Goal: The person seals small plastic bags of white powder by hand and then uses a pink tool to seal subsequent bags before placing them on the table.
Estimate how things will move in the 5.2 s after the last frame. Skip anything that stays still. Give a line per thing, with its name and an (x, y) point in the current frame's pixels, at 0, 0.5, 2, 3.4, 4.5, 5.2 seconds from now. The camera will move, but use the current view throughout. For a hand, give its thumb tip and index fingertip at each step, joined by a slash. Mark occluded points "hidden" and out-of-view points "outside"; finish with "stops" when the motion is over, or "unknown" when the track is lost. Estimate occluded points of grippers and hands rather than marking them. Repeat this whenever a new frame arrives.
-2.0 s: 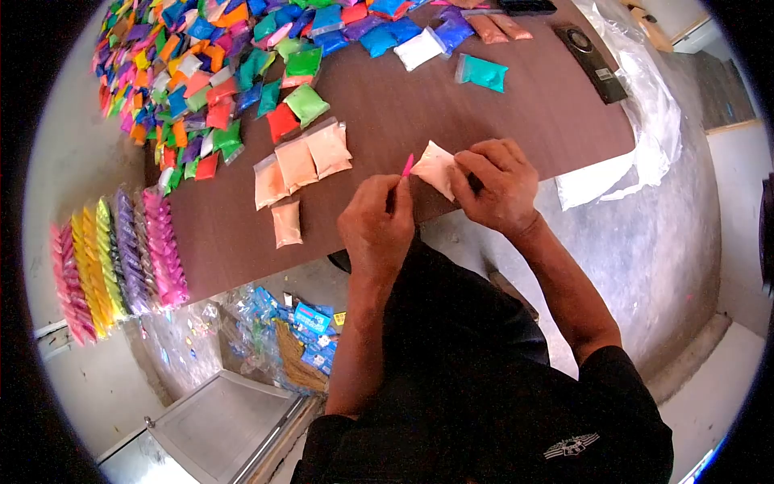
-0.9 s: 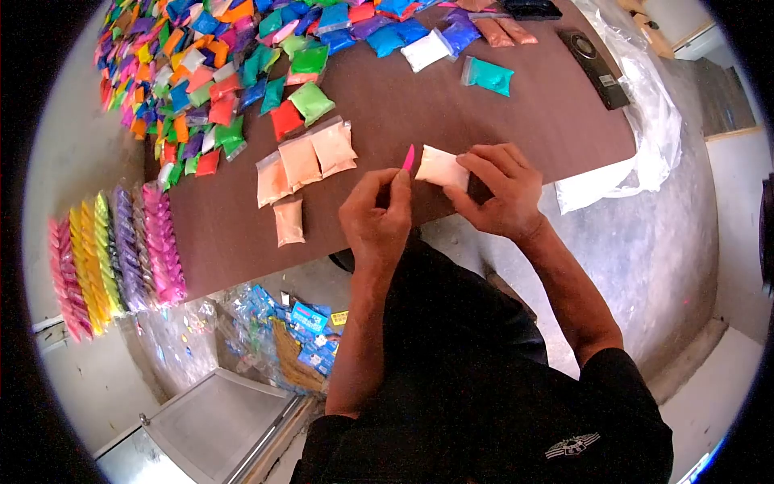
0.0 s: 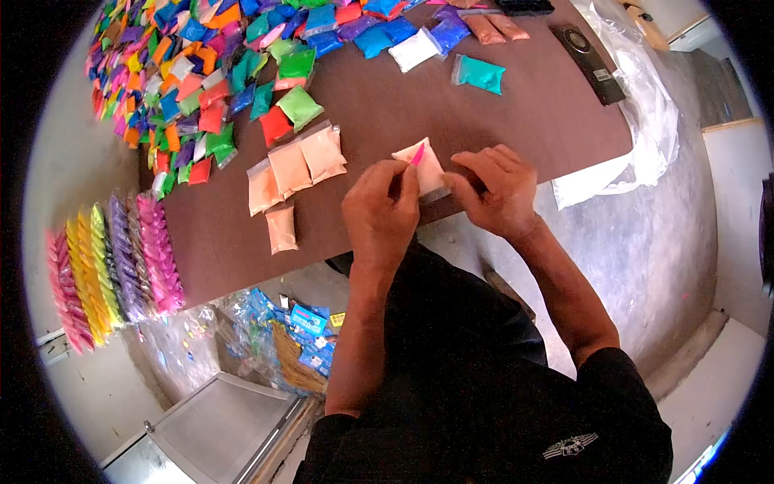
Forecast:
pink plastic tool: (415, 161) (398, 155) (409, 159) (380, 175) (392, 187) (403, 182)
small bag of pale peach powder: (422, 168) (425, 169) (427, 170) (404, 183) (410, 188) (411, 185)
left hand: (410, 169)/(404, 167) (396, 166)/(389, 165) (405, 165)/(399, 167) (379, 185)/(374, 186) (385, 195)/(381, 198) (397, 192)/(390, 192)
right hand: (456, 171)/(462, 161) (450, 173)/(456, 169) (452, 172)/(456, 167) (415, 169)/(400, 156) (423, 184)/(425, 164) (427, 181)/(435, 169)

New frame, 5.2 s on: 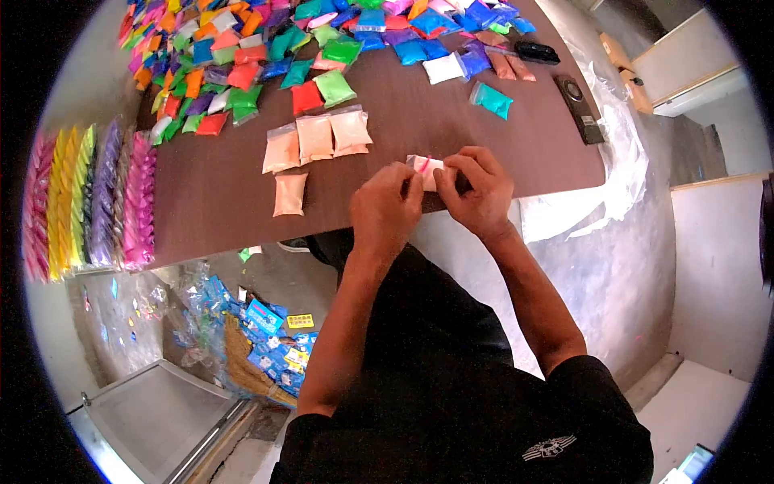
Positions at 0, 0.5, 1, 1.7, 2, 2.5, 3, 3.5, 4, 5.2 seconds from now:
pink plastic tool: (422, 169) (425, 176) (411, 170) (413, 179) (422, 184) (408, 171) (421, 166) (439, 161) (431, 155) (444, 163)
left hand: (415, 176)/(408, 176) (421, 184)/(412, 187) (409, 182)/(402, 185) (413, 188)/(405, 191) (420, 196)/(412, 201) (407, 180)/(400, 182) (418, 172)/(409, 175) (434, 166)/(421, 171) (428, 161)/(417, 164) (437, 169)/(425, 171)

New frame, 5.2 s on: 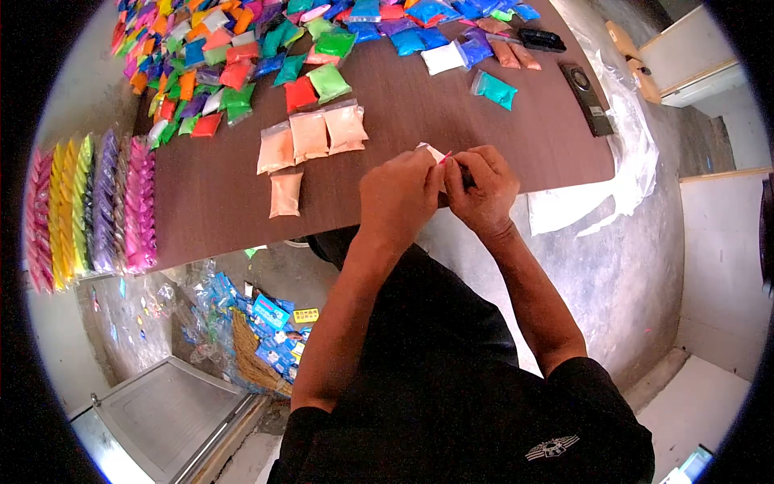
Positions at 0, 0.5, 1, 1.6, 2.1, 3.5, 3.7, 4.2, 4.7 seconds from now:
pink plastic tool: (444, 159) (440, 171) (434, 174) (300, 182) (214, 181) (216, 177) stops
small bag of pale peach powder: (435, 161) (431, 161) (430, 165) (429, 168) (407, 183) (323, 188) stops
left hand: (436, 165)/(424, 167) (438, 179)/(427, 180) (430, 184)/(420, 185) (299, 200)/(296, 200) (213, 190)/(210, 192) (216, 192)/(216, 196) (217, 191)/(216, 195) (217, 189)/(217, 190) (218, 187)/(217, 187)
right hand: (451, 160)/(458, 159) (452, 160)/(458, 160) (453, 160)/(458, 160) (445, 162)/(453, 158) (410, 182)/(423, 184) (314, 210)/(330, 185) (315, 211)/(334, 191) (409, 47)/(418, 44) outside

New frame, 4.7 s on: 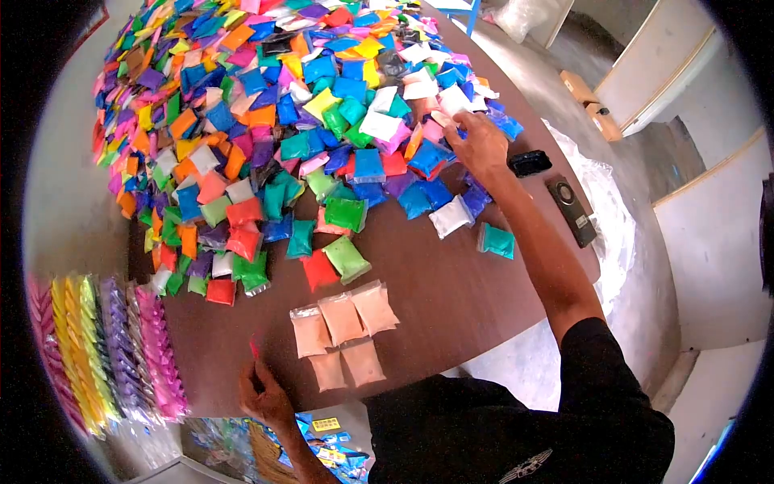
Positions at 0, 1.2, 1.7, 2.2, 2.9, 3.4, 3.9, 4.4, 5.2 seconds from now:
pink plastic tool: (255, 351) (255, 355) (268, 355) (273, 369) stops
small bag of pale peach powder: hidden (475, 317) (465, 347) (429, 412) (430, 405) (422, 427) (427, 430) (423, 421) (420, 418)
left hand: (257, 363)/(254, 361) (259, 369)/(255, 369) (269, 370)/(262, 369) (412, 408)/(414, 407) (428, 419)/(425, 415) (415, 426)/(411, 427) (420, 428)/(421, 425) stops
right hand: (451, 128)/(456, 120) (470, 322)/(463, 314) (466, 346)/(457, 347) (433, 410)/(422, 408) (436, 405)/(427, 398) (428, 418)/(422, 412) (429, 419)/(423, 417) (430, 415)/(423, 409) (428, 418)/(419, 415)

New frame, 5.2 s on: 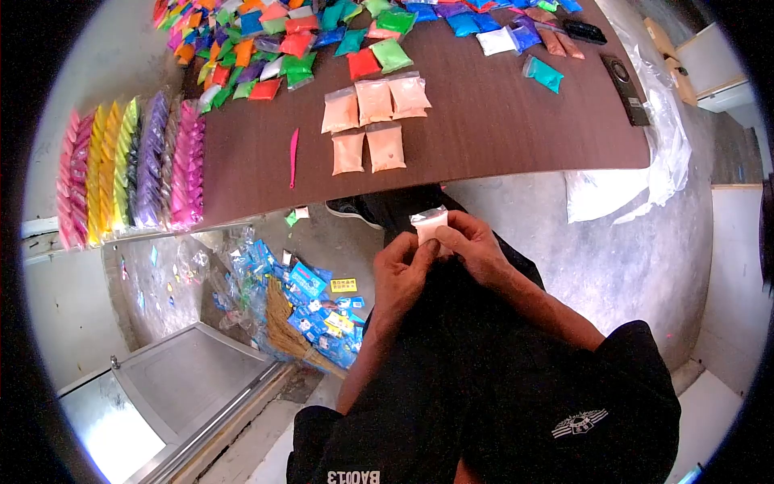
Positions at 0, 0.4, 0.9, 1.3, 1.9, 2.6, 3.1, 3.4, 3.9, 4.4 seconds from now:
small bag of pale peach powder: (432, 230) (437, 227) (439, 229) (434, 241) (433, 253) (431, 257) (430, 253) (433, 249) (428, 244) (433, 240)
left hand: (433, 242)/(431, 249) (442, 246)/(437, 250) (437, 248)/(433, 251) (428, 243)/(427, 246) (426, 247)/(428, 253) (421, 254)/(426, 257) (430, 253)/(431, 254) (432, 255)/(432, 256) (431, 255)/(430, 256) (435, 257)/(431, 268)
right hand: (440, 227)/(432, 227) (444, 227)/(433, 228) (442, 228)/(433, 228) (440, 232)/(432, 231) (438, 238)/(431, 239) (436, 251)/(428, 248) (441, 242)/(431, 239) (438, 246)/(430, 243) (437, 246)/(428, 248) (440, 241)/(429, 241)

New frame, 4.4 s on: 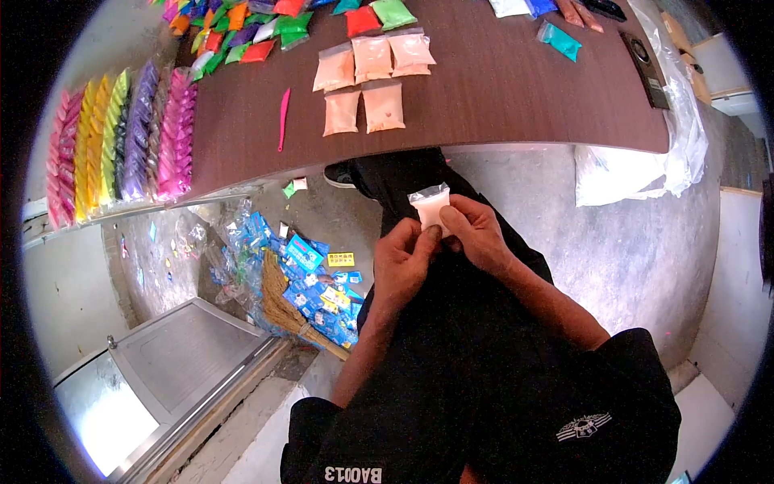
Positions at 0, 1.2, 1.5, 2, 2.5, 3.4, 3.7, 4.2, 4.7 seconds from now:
small bag of pale peach powder: (433, 211) (430, 228) (431, 235) (427, 234) (416, 226) (421, 239) (421, 234) stops
left hand: (435, 230)/(430, 241) (416, 223)/(418, 225) (415, 224)/(418, 226) (420, 226)/(419, 225) (412, 222)/(410, 220) (404, 224)/(407, 222) (401, 222)/(402, 219) (407, 225)/(406, 223) (406, 223)/(407, 225)
right hand: (441, 212)/(429, 211) (433, 216)/(427, 217) (431, 219)/(427, 220) (432, 218)/(426, 218) (429, 226)/(425, 219) (419, 243)/(421, 230) (420, 239)/(421, 226) (419, 236)/(420, 226) (421, 231)/(419, 221)

